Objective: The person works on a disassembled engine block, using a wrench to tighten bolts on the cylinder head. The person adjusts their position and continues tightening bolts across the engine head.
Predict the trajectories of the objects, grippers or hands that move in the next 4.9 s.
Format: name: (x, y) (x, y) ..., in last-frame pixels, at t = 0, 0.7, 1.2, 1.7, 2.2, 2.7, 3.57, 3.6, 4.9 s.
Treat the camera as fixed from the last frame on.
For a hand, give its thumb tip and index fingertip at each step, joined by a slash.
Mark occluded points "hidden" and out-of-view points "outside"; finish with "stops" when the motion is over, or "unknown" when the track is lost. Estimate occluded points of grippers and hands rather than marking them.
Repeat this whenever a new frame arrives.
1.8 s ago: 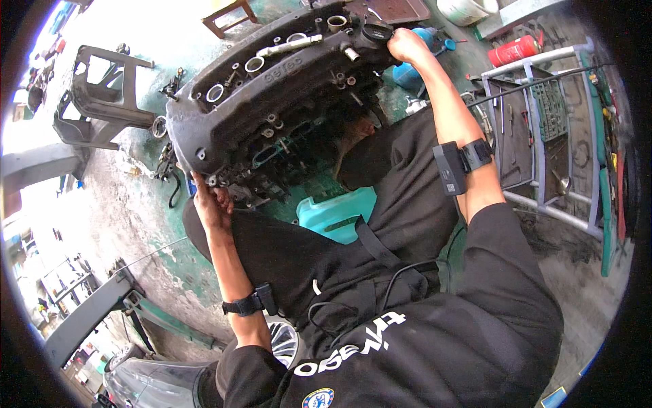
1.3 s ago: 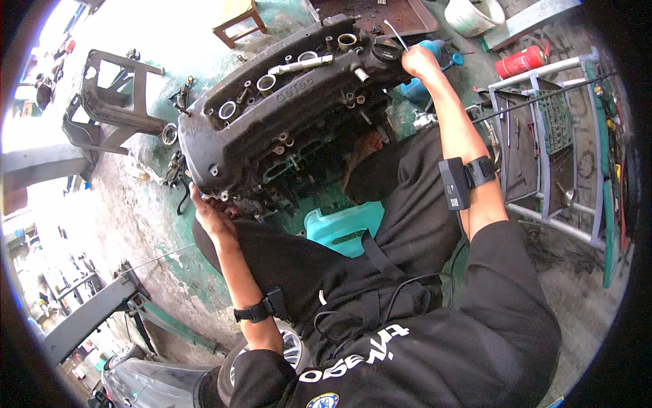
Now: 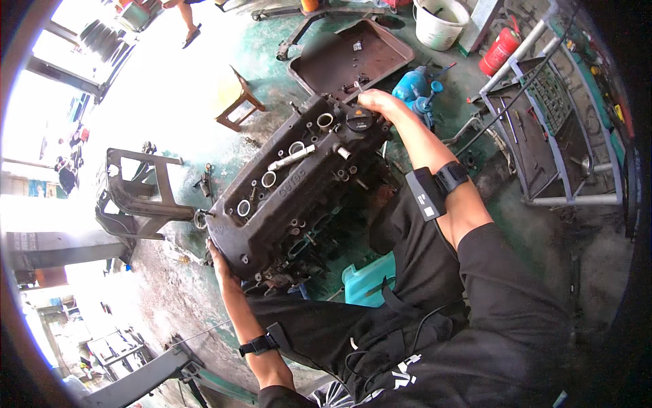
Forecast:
dark engine valve cover: (287, 186) (263, 179) (218, 317) (237, 393) (235, 406) (224, 373) (226, 289) (227, 288) (235, 282)
silver combination wrench: (360, 89) (350, 82) (247, 154) (195, 282) (195, 310) (210, 288) (275, 197) (276, 196) (284, 277)
left hand: (205, 237)/(224, 230) (177, 250)/(192, 236) (177, 369)/(180, 351) outside outside/(273, 406) (274, 392)/(272, 384) (236, 299)/(242, 300) (236, 297)/(242, 299) (292, 347)/(291, 348)
right hand: (355, 103)/(354, 110) (354, 101)/(357, 105) (256, 169)/(261, 169) (202, 298)/(209, 285) (208, 318)/(216, 311) (220, 294)/(229, 290) (276, 197)/(282, 203) (277, 196)/(283, 201) (290, 283)/(297, 285)

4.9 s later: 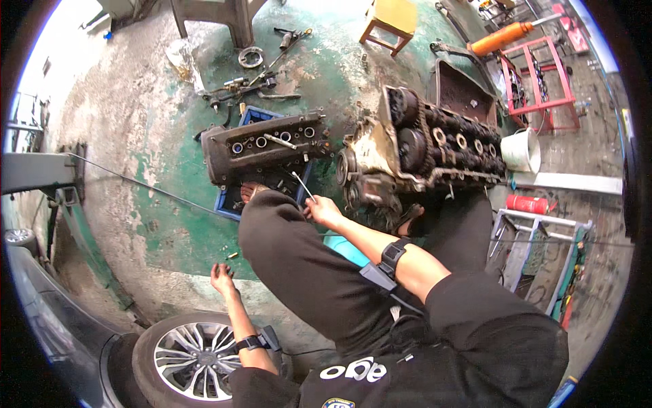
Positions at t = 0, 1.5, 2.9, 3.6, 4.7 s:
silver combination wrench: (305, 188) (472, 242) (549, 207) (462, 170) (466, 168)
left hand: (222, 264)/(216, 263) (368, 260)/(363, 243) (252, 391)/(220, 351) (448, 156)/(450, 145) (456, 165)/(456, 160)
right hand: (307, 199)/(307, 207) (467, 259)/(462, 255) (552, 210)/(546, 201) (470, 175)/(464, 172) (474, 169)/(472, 175)

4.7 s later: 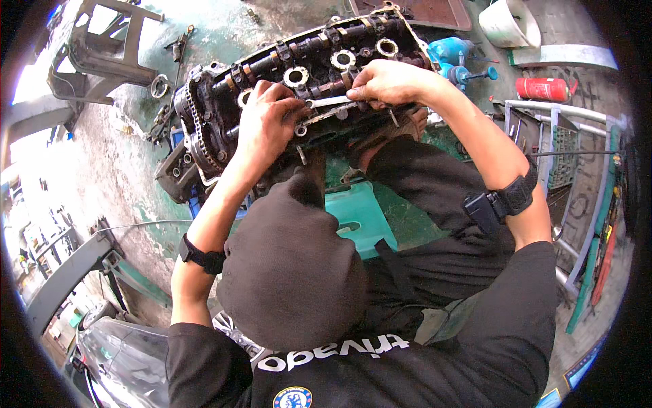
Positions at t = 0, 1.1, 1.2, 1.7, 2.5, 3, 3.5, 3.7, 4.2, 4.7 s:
silver combination wrench: (334, 101) (330, 99) (332, 99) (329, 100) (328, 101) (328, 105) (323, 119) (391, 152) (368, 153) (346, 123)
left hand: (303, 112)/(301, 105) (293, 124)/(307, 105) (293, 123)/(307, 103) (292, 120)/(307, 101) (293, 113)/(305, 103) (291, 113)/(305, 101) (292, 114)/(306, 102) (257, 126)/(271, 116) (160, 158)/(159, 149) (233, 111)/(216, 96)
right hand: (346, 98)/(359, 101) (345, 98)/(363, 97) (344, 102)/(360, 97) (349, 99)/(352, 100) (345, 104)/(351, 101) (338, 106)/(352, 108) (328, 144)/(340, 138) (383, 174)/(395, 184) (374, 175)/(372, 164) (356, 135)/(354, 121)

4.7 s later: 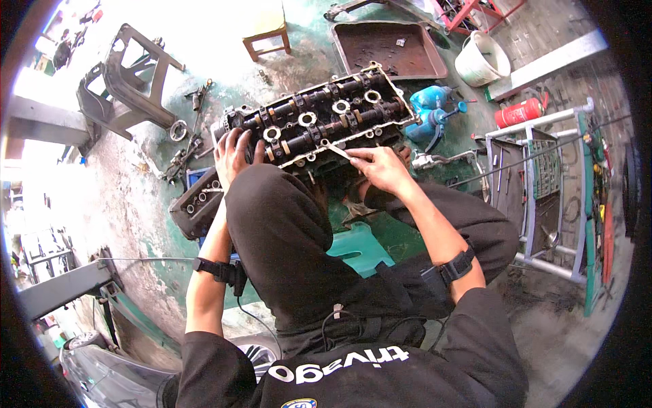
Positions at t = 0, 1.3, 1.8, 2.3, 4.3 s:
silver combination wrench: (344, 154) (339, 142) (339, 143) (336, 144) (336, 150)
left hand: (258, 144)/(246, 130) (256, 150)/(249, 138) (305, 140)/(292, 144) (323, 141)/(303, 148) (317, 145)/(305, 135)
right hand: (353, 163)/(351, 154) (349, 143)/(360, 155) (345, 142)/(360, 152) (342, 144)/(362, 156) (345, 149)/(355, 162)

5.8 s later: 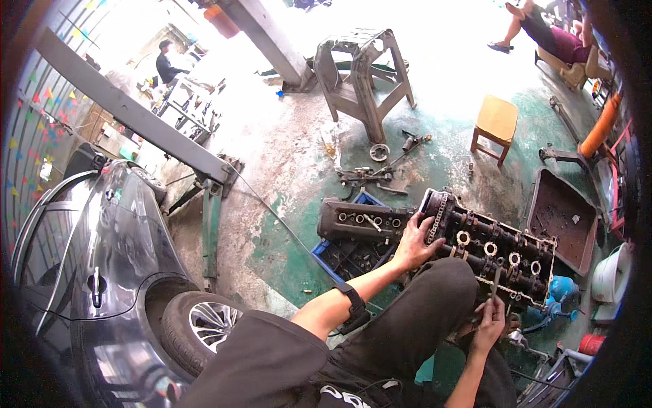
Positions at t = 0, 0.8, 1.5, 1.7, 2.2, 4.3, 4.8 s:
silver combination wrench: (495, 286) (476, 296) (463, 287) (460, 284) (472, 281) (467, 282) (466, 281)
left hand: (442, 240)/(431, 216) (433, 235)/(425, 217) (423, 208)/(419, 196) (450, 200)/(447, 192) (484, 266)/(480, 259) (482, 267)/(471, 260) (479, 267)/(470, 260)
right hand: (488, 300)/(484, 297) (474, 299)/(465, 301) (462, 286)/(452, 287) (460, 281)/(449, 282) (464, 283)/(462, 286) (463, 276)/(457, 288) (458, 278)/(453, 287)

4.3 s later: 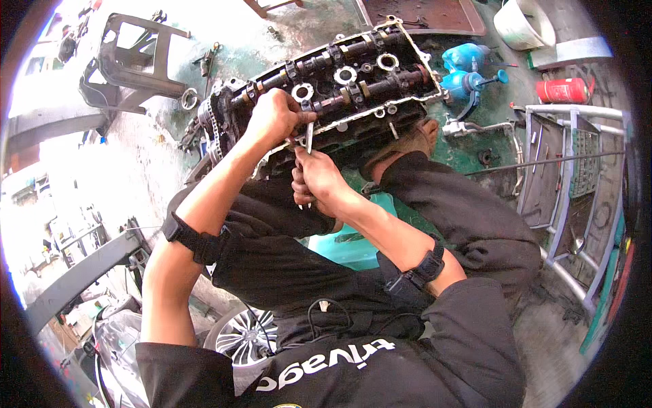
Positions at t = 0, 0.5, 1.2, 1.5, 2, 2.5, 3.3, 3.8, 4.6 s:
silver combination wrench: (309, 148) (309, 147) (334, 121) (335, 121) (329, 98) (343, 127) (342, 125) (351, 149) (364, 188)
left hand: (314, 117)/(296, 122) (311, 120)/(296, 122) (317, 118)/(298, 122) (315, 116)/(298, 119) (319, 112)/(307, 116) (316, 113)/(307, 115) (318, 113)/(303, 119) (309, 115)/(309, 120) (293, 110)/(313, 102)
right hand: (299, 146)/(302, 165) (296, 152)/(300, 166) (338, 130)/(351, 135) (342, 129)/(356, 132) (337, 89)/(343, 76) (356, 138)/(362, 136) (351, 136)/(355, 141) (310, 92)/(313, 89) (377, 211)/(374, 213)

